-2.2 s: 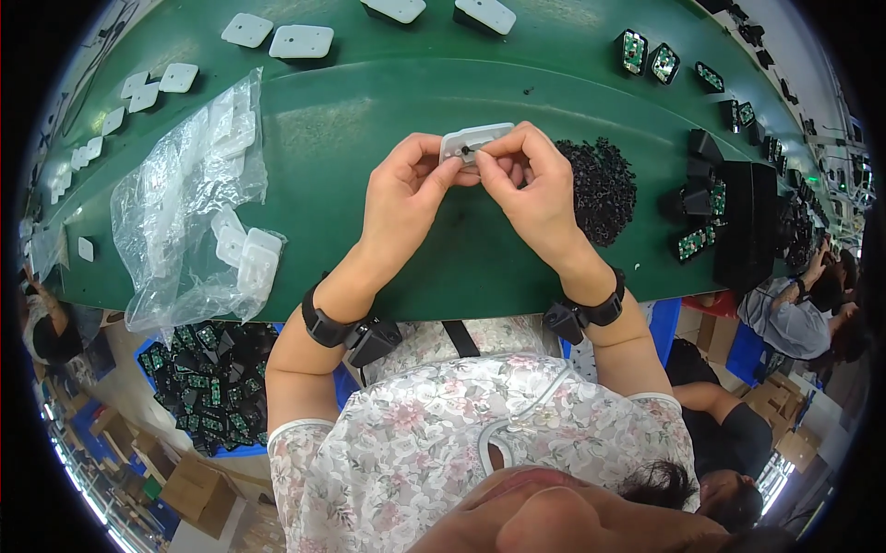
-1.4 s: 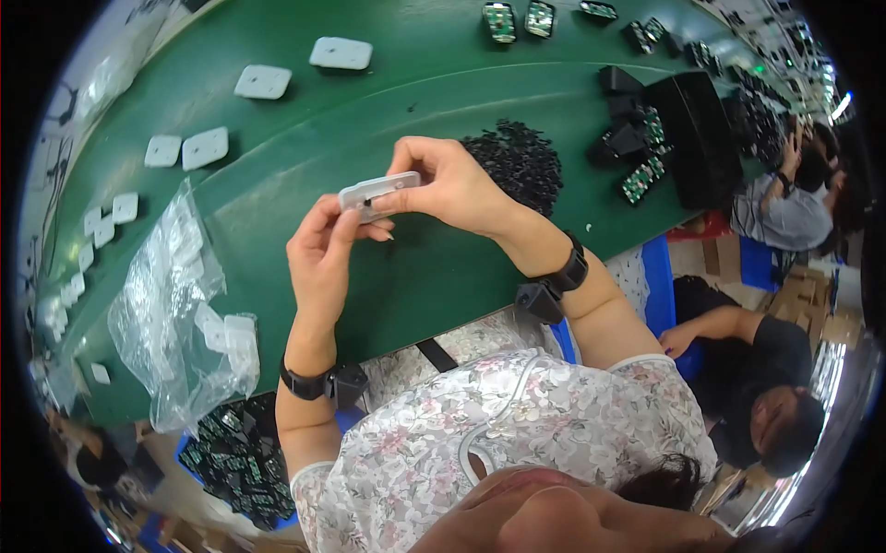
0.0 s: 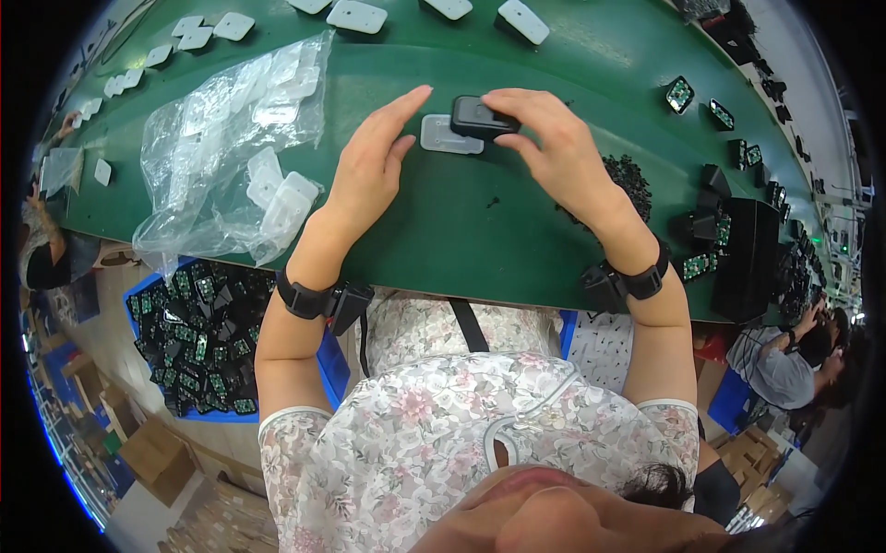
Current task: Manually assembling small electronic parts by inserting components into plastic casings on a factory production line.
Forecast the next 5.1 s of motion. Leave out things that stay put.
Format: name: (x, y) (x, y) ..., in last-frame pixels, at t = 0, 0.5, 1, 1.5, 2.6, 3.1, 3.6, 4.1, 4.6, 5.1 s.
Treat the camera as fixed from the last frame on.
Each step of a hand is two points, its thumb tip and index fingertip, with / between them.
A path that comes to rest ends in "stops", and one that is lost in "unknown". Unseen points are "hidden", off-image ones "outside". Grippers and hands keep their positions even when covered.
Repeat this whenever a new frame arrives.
white plastic cover: (451, 134) (460, 122) (468, 111) (489, 103) (578, 36) stops
white plastic cover: (263, 169) (263, 169) (263, 169) (263, 169) (263, 169) (422, 116) (512, 134) (521, 122) (525, 172) (529, 136)
black casing with circuit board: (483, 118) (458, 142) (460, 94) (478, 86) (571, 46) stops
small black pin: hidden hidden hidden hidden hidden hidden (629, 160) (536, 125) (537, 146) (530, 142)
left hand: (410, 144)/(430, 97) (401, 158)/(442, 122) (450, 129)/(438, 107) (465, 129)/(463, 123) (241, 196)/(230, 190) (405, 122)/(395, 101) (507, 132)/(519, 121) (524, 135)/(532, 126) (523, 147)/(532, 142) (519, 152)/(520, 129)
right hand: (508, 136)/(494, 98) (479, 153)/(456, 119) (481, 105)/(474, 70) (470, 105)/(471, 63) (640, 44)/(642, 40) (635, 188)/(641, 182) (632, 164)/(636, 156) (548, 128)/(553, 123) (552, 151)/(553, 138) (545, 153)/(555, 153)

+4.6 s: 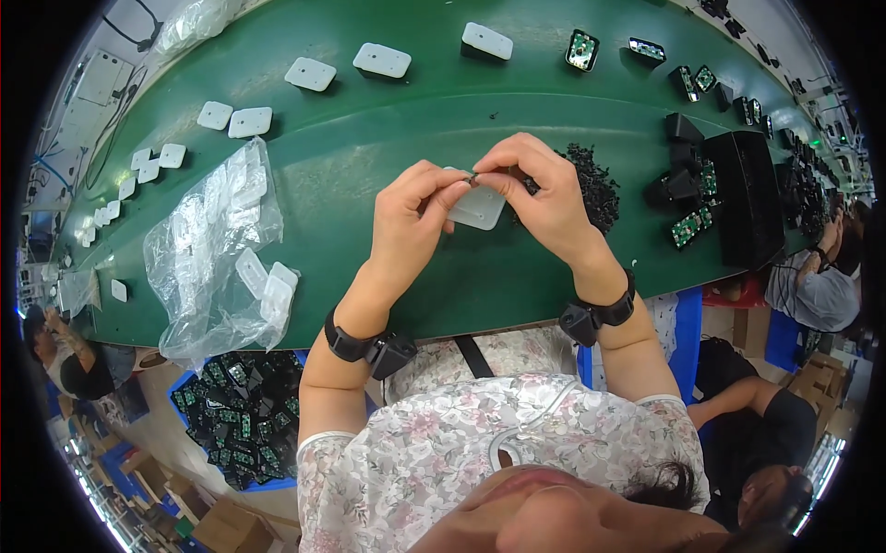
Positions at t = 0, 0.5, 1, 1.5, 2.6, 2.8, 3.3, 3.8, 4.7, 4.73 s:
white plastic cover: (475, 203) (467, 167) (466, 176) (465, 174) (362, 185) (375, 181) (399, 192) (396, 189) (390, 182) (388, 182)
black casing with circuit board: hidden hidden hidden hidden (674, 156) (546, 135) (443, 161) (392, 196) (375, 167) (373, 166)
small black pin: (472, 178) (463, 177) (462, 179) (460, 182) hidden hidden (408, 185) hidden hidden hidden
left hand: (460, 184)/(467, 175) (457, 190)/(454, 166) (454, 190)/(450, 178) (453, 189)/(449, 179) (365, 170)/(335, 152) (396, 194)/(356, 160) (386, 209)/(384, 160) (367, 222)/(388, 180) (395, 184)/(396, 172) (395, 184)/(397, 172)
right hand: (487, 178)/(483, 165) (482, 182)/(490, 179) (467, 189)/(478, 192) (480, 180)/(499, 150) (660, 160)/(662, 134) (555, 132)/(556, 105) (477, 165)/(463, 137) (427, 197)/(402, 177) (409, 170)/(400, 129) (408, 170)/(401, 128)

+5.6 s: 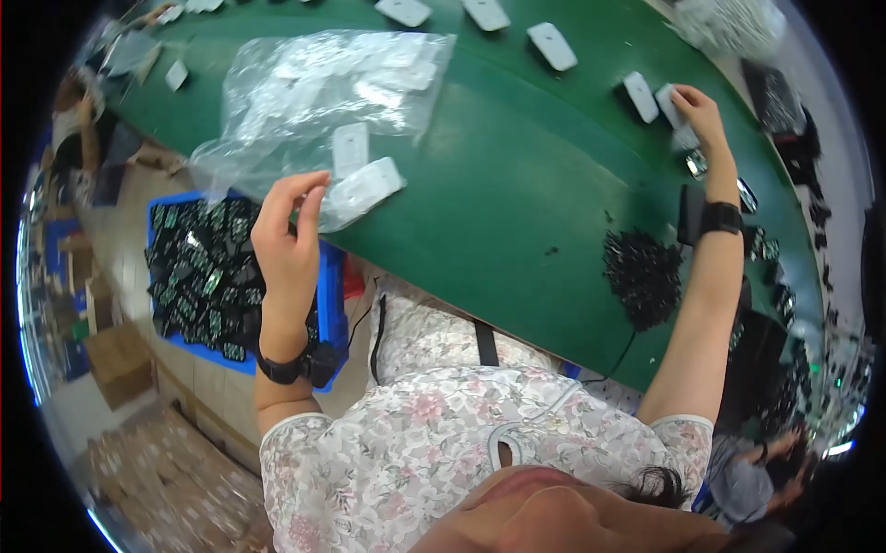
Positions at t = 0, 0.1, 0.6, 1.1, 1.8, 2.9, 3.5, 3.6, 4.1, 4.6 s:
white plastic cover: (673, 105) (668, 100) (631, 74) stops
white plastic cover: (350, 149) (350, 149) (343, 143) (384, 142) (555, 180) (576, 183) (576, 187) (576, 188) (584, 197) (507, 157)
black casing with circuit board: (662, 108) (655, 102) (620, 80) stops
black casing with circuit board: (696, 162) (696, 162) (696, 162) (696, 162) (696, 162) (696, 162) (696, 162) (696, 162) (696, 162) (665, 117)
small black pin: hidden hidden hidden hidden hidden (569, 192) (569, 192) (570, 194) (572, 192) (500, 146)
left hand: (314, 190)/(321, 179) (299, 190)/(304, 177) (339, 150)/(331, 114) (360, 133)/(344, 124) (549, 171)/(557, 168) (558, 186)/(564, 181) (564, 191)/(566, 190) (564, 191)/(566, 190) (558, 181)/(568, 184) (493, 115)/(494, 115)
right hand: (671, 89)/(670, 84) (666, 85)/(663, 82) (694, 98)/(694, 92) (621, 177)/(625, 168) (593, 203)/(596, 193) (578, 206)/(584, 207) (574, 203)/(589, 198) (583, 201)/(600, 195) (579, 201)/(592, 196) (663, 132)/(662, 102)

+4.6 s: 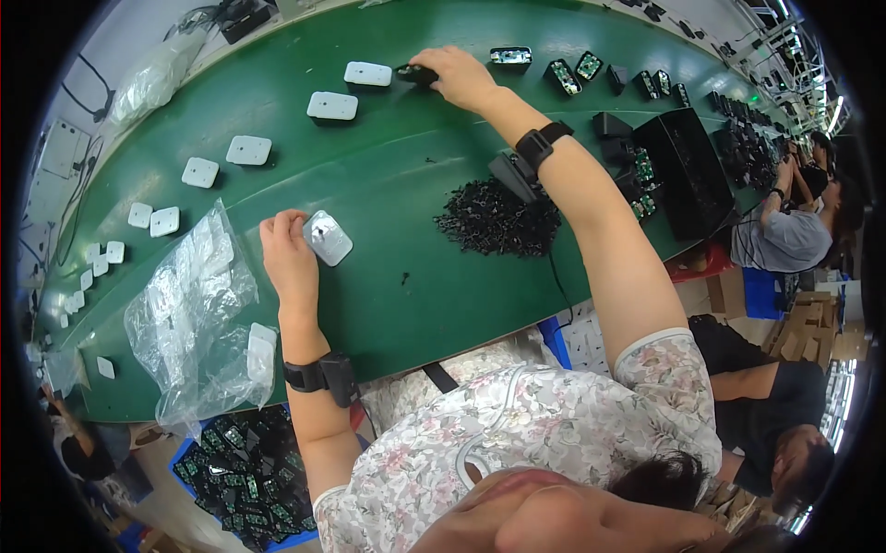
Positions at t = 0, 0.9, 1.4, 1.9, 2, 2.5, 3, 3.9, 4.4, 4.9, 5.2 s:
white plastic cover: (327, 238) (338, 225) (338, 213) (338, 202) (331, 204) (395, 99) (421, 80) (387, 91) stops
white plastic cover: (260, 353) (260, 353) (260, 353) (260, 353) (260, 353) (266, 348) (271, 344) (373, 205) (395, 212) (390, 218) (391, 204)
black casing with circuit board: (417, 75) (342, 210) (331, 229) (318, 203) (311, 209) (374, 92) (415, 90) (384, 104) stops
small black pin: hidden hidden hidden hidden hidden hidden hidden hidden (408, 194) (395, 214) (397, 214)
left hand: (294, 217)/(296, 215) (318, 247)/(304, 210) (318, 265)/(325, 221) (331, 226)/(312, 204) (333, 225)/(324, 211) (268, 311)/(263, 294) (273, 366)/(251, 357) (362, 211)/(360, 183) (387, 219)/(392, 198) (388, 222)/(386, 214) (387, 223)/(389, 212)
right hand: (435, 82)/(411, 62) (382, 190)/(358, 168) (366, 211)/(334, 206) (339, 186)/(326, 175) (337, 196)/(324, 178) (398, 86)/(392, 66) (413, 67)/(414, 63) (476, 192)/(482, 184) (413, 192)/(416, 185) (406, 216)/(406, 207) (412, 214)/(416, 210)

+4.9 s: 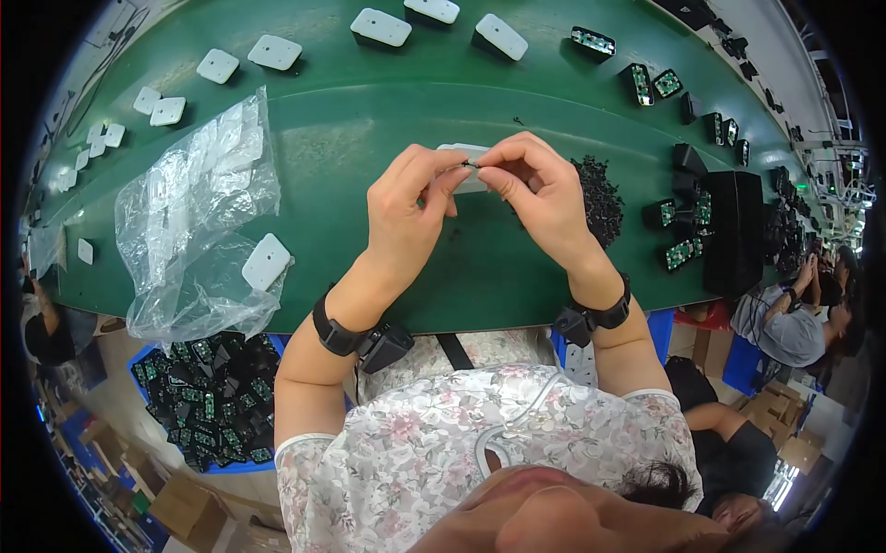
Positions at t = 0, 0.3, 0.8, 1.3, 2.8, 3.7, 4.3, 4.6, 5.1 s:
white plastic cover: (465, 167) (473, 152) (475, 154) (496, 166) (388, 195) (437, 132) (469, 95) (544, 64) (505, 61)
white plastic cover: (266, 261) (266, 261) (266, 261) (266, 261) (266, 261) (266, 261) (266, 261) (266, 261) (274, 241)
black casing with circuit board: (659, 213) (659, 213) (659, 213) (659, 213) (419, 170) (371, 202) (452, 81) (532, 71) (496, 73)
left hand: (460, 171)/(462, 161) (458, 170)/(463, 160) (458, 172)/(460, 165) (455, 176)/(462, 169) (372, 196)/(378, 151) (381, 224)/(382, 176) (408, 208)/(400, 176) (272, 287)/(274, 258) (294, 244)/(268, 240)
right hand: (484, 171)/(486, 161) (490, 172)/(495, 168) (475, 172)/(483, 172) (478, 173)/(491, 157) (453, 167)/(438, 140) (413, 191)/(393, 165) (499, 86)/(489, 67) (557, 55)/(549, 46) (516, 126)/(514, 115)

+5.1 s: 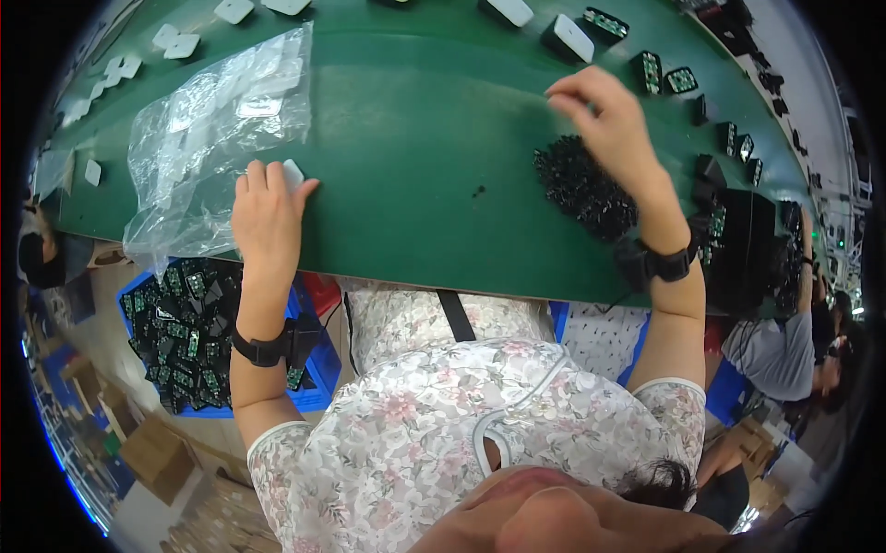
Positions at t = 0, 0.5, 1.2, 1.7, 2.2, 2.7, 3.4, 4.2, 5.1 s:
white plastic cover: (287, 177) (324, 129) (501, 131) (505, 122) (500, 129) (500, 147) (488, 111) (441, 120) (429, 86)
black casing with circuit board: (604, 25) (604, 25) (604, 25) (604, 25) (604, 25) (604, 25) (604, 25) (576, 4) (508, 111)
small black pin: hidden hidden (499, 131) (495, 133) (495, 132) (490, 128) (483, 122) (430, 113) (428, 79)
left hand: (307, 183)/(280, 175) (313, 143)/(318, 125) (489, 136)/(500, 125) (489, 139)/(494, 133) (487, 134)/(489, 136) (488, 145)/(491, 145) (477, 122)/(478, 122) (403, 96)/(407, 91) (428, 119)/(405, 82)
right hand: (562, 99)/(561, 89) (481, 185)/(478, 181) (513, 134)/(513, 130) (510, 137)/(518, 133) (521, 137)/(537, 121) (495, 155)/(512, 137) (494, 132)/(506, 121) (579, 32)/(576, 9) (522, 122)/(526, 95)

